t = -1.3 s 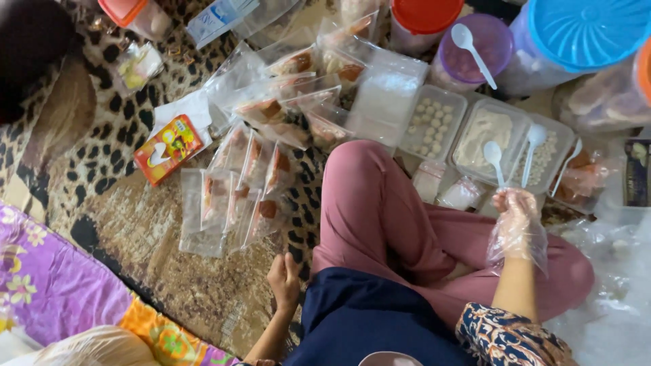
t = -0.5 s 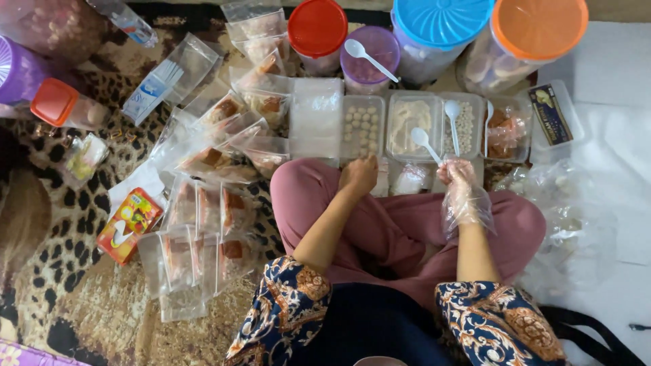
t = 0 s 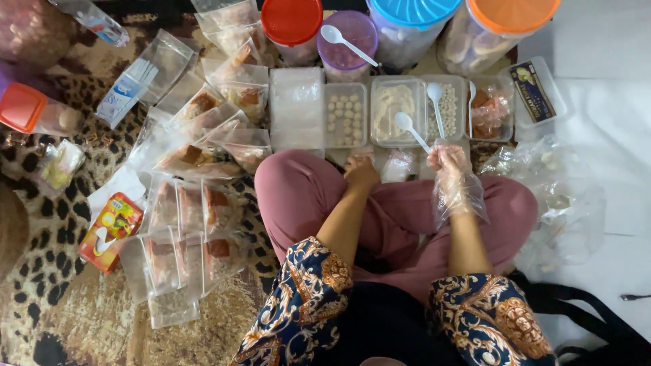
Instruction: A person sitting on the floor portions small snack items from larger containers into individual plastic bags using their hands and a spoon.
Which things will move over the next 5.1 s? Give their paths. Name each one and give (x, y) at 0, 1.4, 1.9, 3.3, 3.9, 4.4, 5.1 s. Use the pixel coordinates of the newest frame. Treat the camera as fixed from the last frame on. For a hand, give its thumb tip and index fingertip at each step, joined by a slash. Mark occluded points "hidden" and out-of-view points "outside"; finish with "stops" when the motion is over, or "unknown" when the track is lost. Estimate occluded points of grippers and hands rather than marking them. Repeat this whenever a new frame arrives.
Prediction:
small clear zip bag: (362, 159) (396, 170) (390, 199) (383, 155) (388, 158) (391, 169) (386, 160)
left hand: (372, 172)/(361, 158) (397, 181)/(388, 162) (388, 223)/(400, 184) (390, 166)/(382, 144) (385, 157)/(389, 147) (389, 170)/(389, 167) (386, 164)/(383, 164)
right hand: (442, 148)/(444, 145) (404, 168)/(404, 164) (395, 200)/(394, 190) (383, 155)/(395, 150) (403, 154)/(395, 154) (390, 166)/(390, 156) (395, 165)/(393, 156)

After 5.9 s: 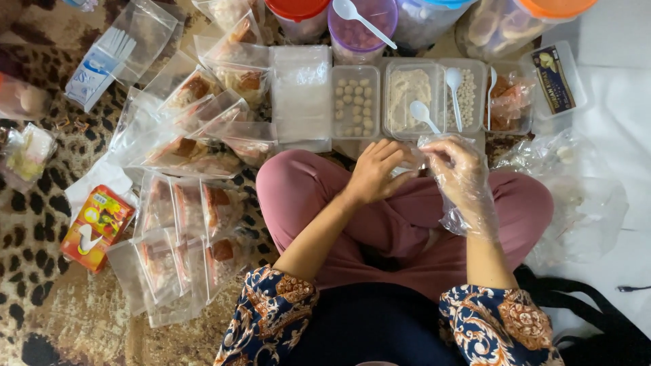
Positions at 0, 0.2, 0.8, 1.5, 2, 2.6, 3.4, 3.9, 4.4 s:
left hand: (417, 172)/(412, 162) (423, 190)/(418, 140) (422, 181)/(411, 152) (419, 176)/(405, 153) (412, 172)/(409, 147) (409, 171)/(404, 152) (411, 165)/(408, 147) stops
right hand: (427, 153)/(419, 152) (418, 158)/(414, 159) (414, 159)/(420, 146) (413, 158)/(413, 150) (410, 167)/(413, 149) (413, 165)/(414, 150) (416, 166)/(417, 149) (413, 165)/(415, 151) (418, 170)/(410, 146)

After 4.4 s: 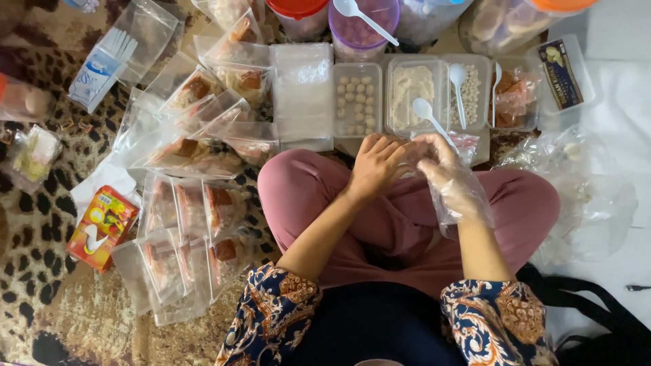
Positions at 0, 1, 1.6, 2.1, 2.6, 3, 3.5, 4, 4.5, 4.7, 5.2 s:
small clear zip bag: (414, 155) (414, 154) (414, 156) (414, 157) (411, 157) (411, 156) (403, 131) (370, 92) (375, 91) (370, 90) (378, 99)
clear rectangular container lid: (419, 96) (419, 96) (419, 96) (419, 96) (419, 96) (419, 96) (419, 96) (419, 96) (449, 88) (503, 87) (523, 90)
left hand: (411, 167)/(411, 147) (411, 164)/(408, 146) (415, 163)/(411, 147) (414, 165)/(414, 143) (419, 171)/(413, 144) (418, 174)/(412, 140) (409, 145)/(404, 112) (378, 94)/(366, 83) (390, 93)/(378, 82) (379, 91)/(370, 80) (394, 104)/(378, 90)
right hand: (420, 169)/(412, 145) (423, 164)/(413, 150) (410, 153)/(415, 149) (418, 156)/(414, 149) (417, 162)/(412, 153) (426, 161)/(421, 150) (428, 122)/(431, 113) (416, 134)/(421, 132) (461, 135)/(459, 139) (495, 124)/(493, 136) (469, 134)/(482, 130)

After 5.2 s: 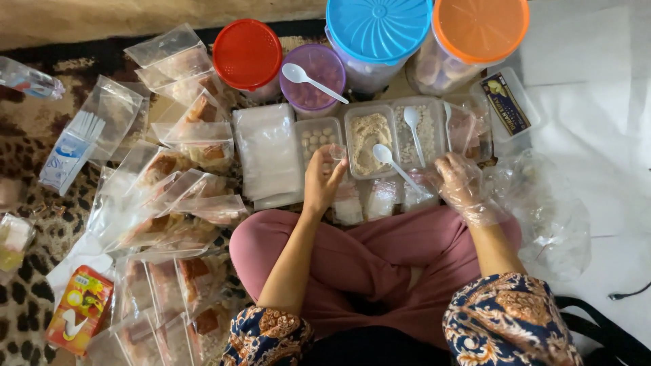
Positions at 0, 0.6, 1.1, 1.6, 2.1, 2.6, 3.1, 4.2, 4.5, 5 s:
white plastic spoon: (395, 166) (396, 150) (380, 126) (385, 159) (381, 166) (398, 154) (406, 158) (367, 166) (370, 162) (373, 156)
small clear zip bag: (334, 157) (332, 156) (336, 158) (342, 161) (336, 155) (341, 162) (351, 169) (353, 169) (353, 166) (351, 163)
clear rectangular container lid: (467, 130) (449, 132) stops
left hand: (348, 161)/(334, 147) (345, 160)/(330, 146) (352, 164)/(335, 150) (353, 167)/(338, 150) (347, 160)/(332, 147) (357, 171)/(342, 149) (362, 180)/(353, 156) (361, 177)/(347, 159) (365, 176)/(352, 153) (363, 170)/(351, 145)
right hand: (427, 174)/(437, 170) (415, 154)/(427, 141) (383, 133)/(378, 128) (401, 161)/(392, 157) (395, 164)/(389, 163) (414, 151)/(406, 149) (433, 153)/(421, 152) (376, 162)/(371, 164) (382, 160)/(374, 161) (398, 154)/(385, 154)

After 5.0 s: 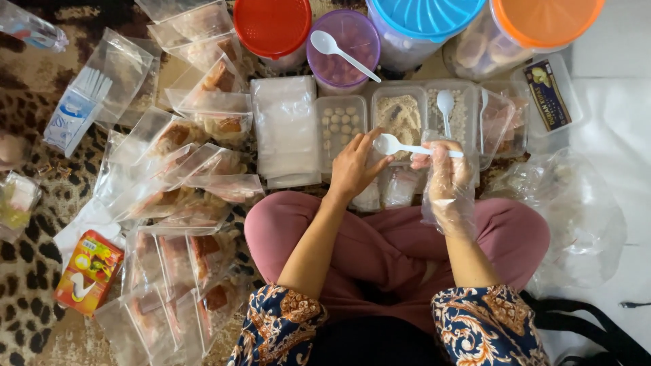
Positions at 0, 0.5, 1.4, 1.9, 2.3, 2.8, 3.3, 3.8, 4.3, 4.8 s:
white plastic spoon: (412, 148) (411, 149) (422, 139) (400, 107) (400, 136) (416, 158) (421, 146) (417, 148) (418, 149) (429, 134)
small clear zip bag: (379, 150) (376, 149) (358, 130) (359, 131) (361, 130) (364, 130) (364, 132) (368, 135) stops
left hand: (392, 159)/(381, 130) (390, 158)/(375, 133) (369, 133)/(353, 121) (370, 136)/(355, 123) (373, 136)/(357, 122) (375, 137)/(359, 122) (375, 139)/(359, 123) (377, 142)/(361, 125) stops
right hand: (442, 148)/(425, 147) (437, 149)/(422, 149) (434, 139)/(428, 137) (409, 111)/(405, 108) (412, 151)/(406, 145) (429, 164)/(423, 161) (441, 144)/(433, 146) (440, 145)/(429, 145) (423, 153)/(418, 146) (433, 139)/(428, 129)

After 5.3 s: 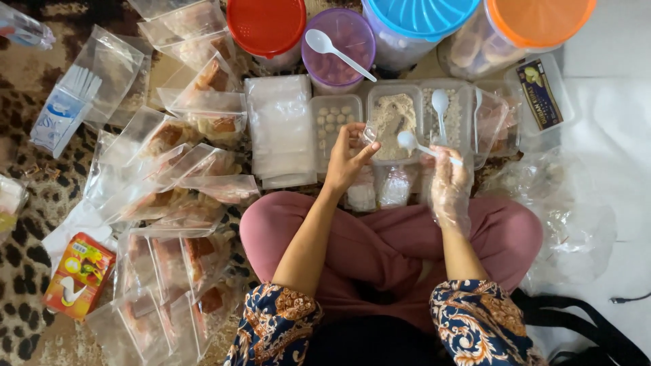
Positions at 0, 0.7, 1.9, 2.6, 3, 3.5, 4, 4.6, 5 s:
white plastic spoon: (425, 149) (411, 147) (404, 148) (435, 138) (401, 146) (400, 148) (413, 147) (412, 152) (401, 148)
small clear zip bag: (368, 136) (370, 138) (373, 146) (373, 147) (375, 147) (373, 145) (370, 142) (373, 149) (381, 153)
left hand: (379, 143)/(363, 127) (378, 145)/(363, 129) (384, 155)/(367, 131) (385, 155)/(371, 132) (388, 157)/(374, 133) (388, 154)/(373, 131) (378, 143)/(369, 132) (384, 150)/(380, 150) (386, 155)/(382, 150)
right hand: (439, 153)/(433, 147) (426, 147)/(417, 144) (414, 142)/(412, 142) (467, 134)/(447, 136) (414, 141)/(404, 147) (410, 148)/(405, 147) (435, 147)/(427, 143) (433, 170)/(446, 177) (394, 162)/(403, 163)

